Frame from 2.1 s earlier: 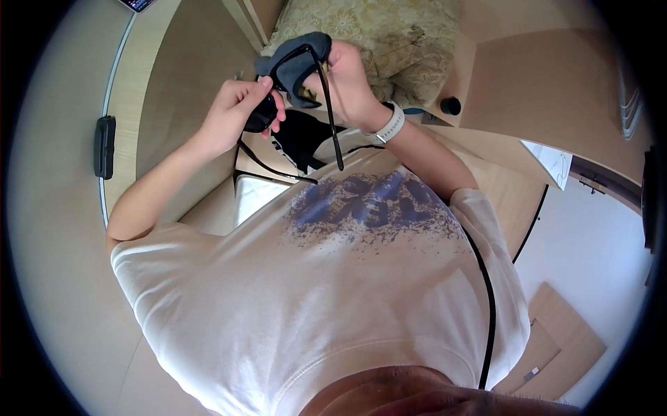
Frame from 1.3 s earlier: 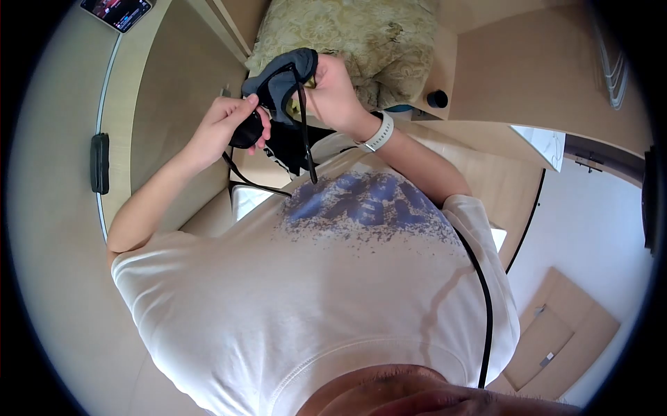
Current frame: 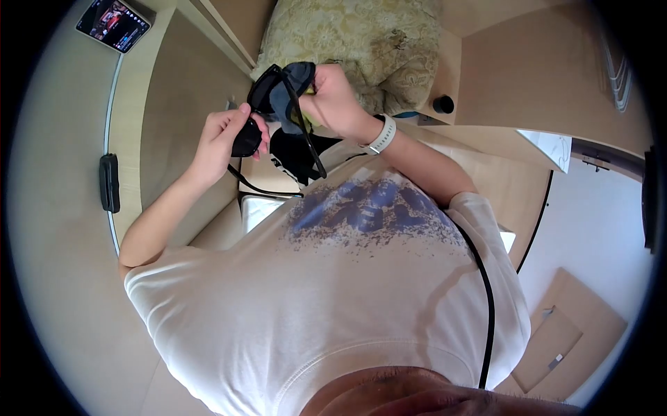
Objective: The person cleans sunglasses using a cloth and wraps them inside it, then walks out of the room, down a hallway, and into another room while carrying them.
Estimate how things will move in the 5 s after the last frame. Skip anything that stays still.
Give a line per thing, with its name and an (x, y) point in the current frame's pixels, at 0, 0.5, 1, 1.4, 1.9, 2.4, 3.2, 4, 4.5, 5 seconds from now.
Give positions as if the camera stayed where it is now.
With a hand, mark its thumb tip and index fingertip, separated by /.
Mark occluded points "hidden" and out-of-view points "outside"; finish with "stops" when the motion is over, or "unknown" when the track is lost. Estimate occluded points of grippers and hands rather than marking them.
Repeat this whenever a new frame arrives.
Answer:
black sunglasses: (257, 112) (255, 114) (258, 113) (258, 117) (256, 118) (260, 124) stops
gray and yellow cleaning cloth: (291, 95) (286, 104) (283, 102) (273, 94) (274, 95) (278, 100) (289, 114) (276, 104) (279, 99) (281, 99)
left hand: (245, 101)/(263, 134) (244, 101)/(261, 134) (247, 100)/(263, 133) (252, 107)/(263, 140) (252, 105)/(262, 139) (257, 113)/(265, 146) stops
right hand: (285, 101)/(280, 93) (281, 107)/(276, 98) (279, 105)/(273, 96) (272, 106)/(266, 95) (273, 103)/(269, 95) (277, 103)/(273, 97) (282, 110)/(280, 103) (274, 108)/(271, 100) (279, 104)/(274, 96) (279, 103)/(274, 93)

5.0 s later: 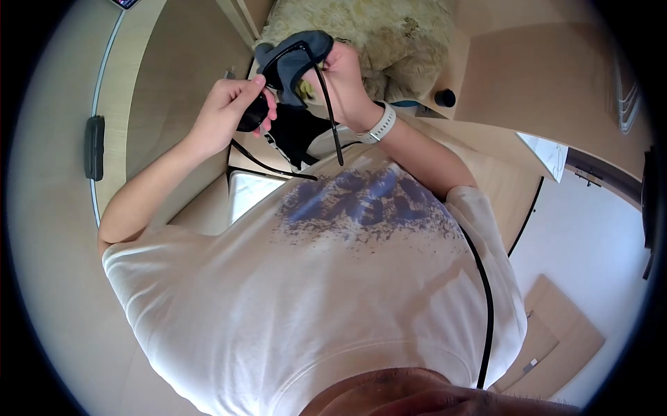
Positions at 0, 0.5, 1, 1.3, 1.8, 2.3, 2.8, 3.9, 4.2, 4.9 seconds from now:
black sunglasses: (268, 86) (267, 84) (267, 81) (266, 79) (266, 80) (267, 84) (266, 85) (263, 76) (257, 73) (251, 65)
gray and yellow cleaning cloth: (295, 62) (293, 63) (292, 60) (300, 55) (295, 56) (292, 62) (291, 61) (296, 57) (289, 55) (281, 50)
left hand: (263, 75)/(270, 113) (262, 71)/(270, 109) (260, 68)/(270, 105) (257, 67)/(267, 104) (261, 70)/(269, 106) (262, 72)/(268, 108) (261, 73)/(268, 108) (256, 65)/(263, 99) (249, 65)/(255, 98) (244, 56)/(251, 90)
right hand: (292, 67)/(289, 55) (285, 68)/(282, 60) (286, 66)/(281, 59) (297, 58)/(293, 48) (288, 66)/(284, 56) (288, 69)/(283, 63) (287, 65)/(283, 60) (293, 59)/(291, 58) (283, 59)/(281, 55) (276, 52)/(272, 48)

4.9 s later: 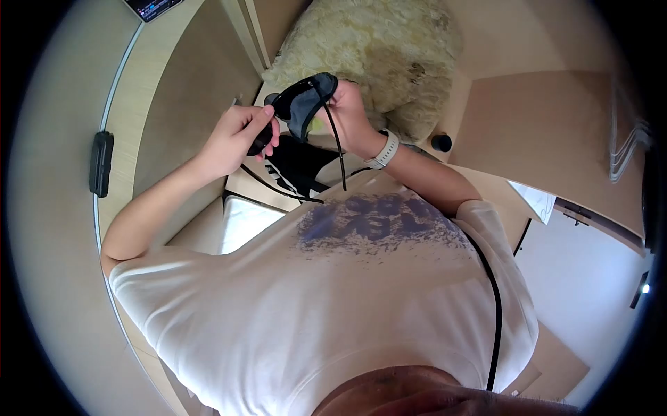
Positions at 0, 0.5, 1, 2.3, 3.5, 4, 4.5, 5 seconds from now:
black sunglasses: (276, 114) (318, 109) (392, 118) (429, 141) (448, 174) (449, 185) stops
gray and yellow cleaning cloth: (306, 102) (345, 90) (401, 103) (437, 121) (446, 156) (454, 172) (451, 171) (458, 171)
left hand: (271, 105)/(273, 140) (318, 95)/(316, 130) (384, 110)/(395, 132) (430, 129)/(427, 153) (447, 168)/(445, 184) (450, 178)/(446, 196) stops
right hand: (301, 103)/(298, 98) (339, 94)/(336, 88) (402, 105)/(400, 94) (439, 123)/(440, 113) (449, 158)/(451, 151) (455, 176)/(457, 167) (451, 177)/(454, 163) (455, 178)/(459, 167)

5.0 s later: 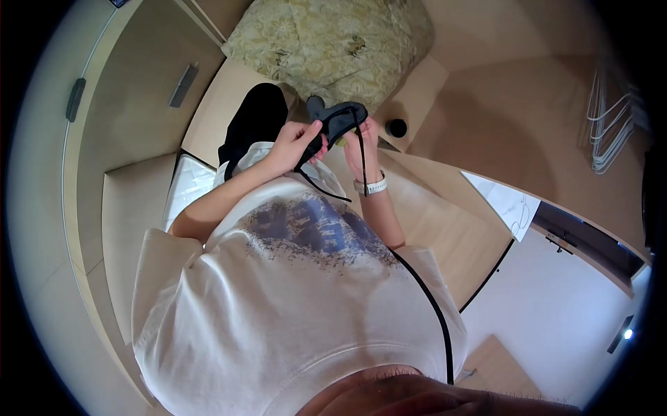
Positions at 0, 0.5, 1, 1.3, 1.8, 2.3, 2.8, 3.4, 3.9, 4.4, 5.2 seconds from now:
left hand: (320, 122)/(324, 147) (317, 117)/(321, 143) (316, 116)/(321, 145) (312, 116)/(319, 144) (308, 112)/(316, 138) (309, 109)/(317, 134) (313, 111)/(318, 136) (315, 115)/(319, 140) (315, 115)/(319, 141) (321, 116)/(323, 143) (334, 124)/(332, 149)
right hand: (337, 126)/(339, 113) (336, 118)/(340, 107) (342, 114)/(343, 104) (330, 122)/(330, 111) (338, 114)/(340, 106) (342, 119)/(342, 108) (335, 122)/(340, 111) (343, 118)/(344, 110) (346, 118)/(346, 109) (347, 119)/(349, 111) (348, 132)/(350, 124)

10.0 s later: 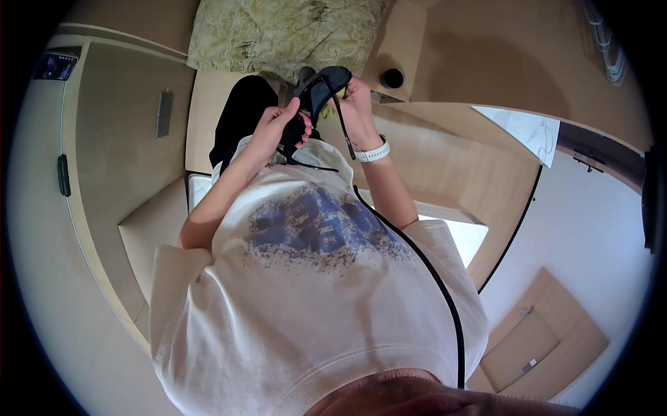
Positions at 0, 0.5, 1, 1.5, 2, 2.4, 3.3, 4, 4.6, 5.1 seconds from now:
black sunglasses: (303, 112) (305, 112) (305, 113) (307, 115) (317, 115) (324, 121) (328, 102) (278, 76) (276, 59) (288, 58)
gray and yellow cleaning cloth: (325, 86) (322, 96) (321, 97) (323, 99) (330, 101) (339, 109) (342, 81) (286, 55) (294, 32) (303, 34)
left hand: (297, 98)/(305, 125) (298, 99)/(306, 125) (299, 101)/(307, 127) (301, 102)/(309, 128) (313, 103)/(319, 130) (322, 109)/(327, 135) (321, 89)/(328, 119) (264, 61)/(282, 89) (264, 46)/(281, 75) (282, 42)/(294, 75)
right hand: (323, 95)/(319, 85) (317, 98)/(315, 93) (320, 101)/(316, 95) (321, 103)/(317, 96) (331, 106)/(327, 101) (338, 114)/(337, 106) (343, 91)/(342, 80) (293, 64)/(287, 48) (296, 39)/(292, 26) (305, 43)/(303, 30)

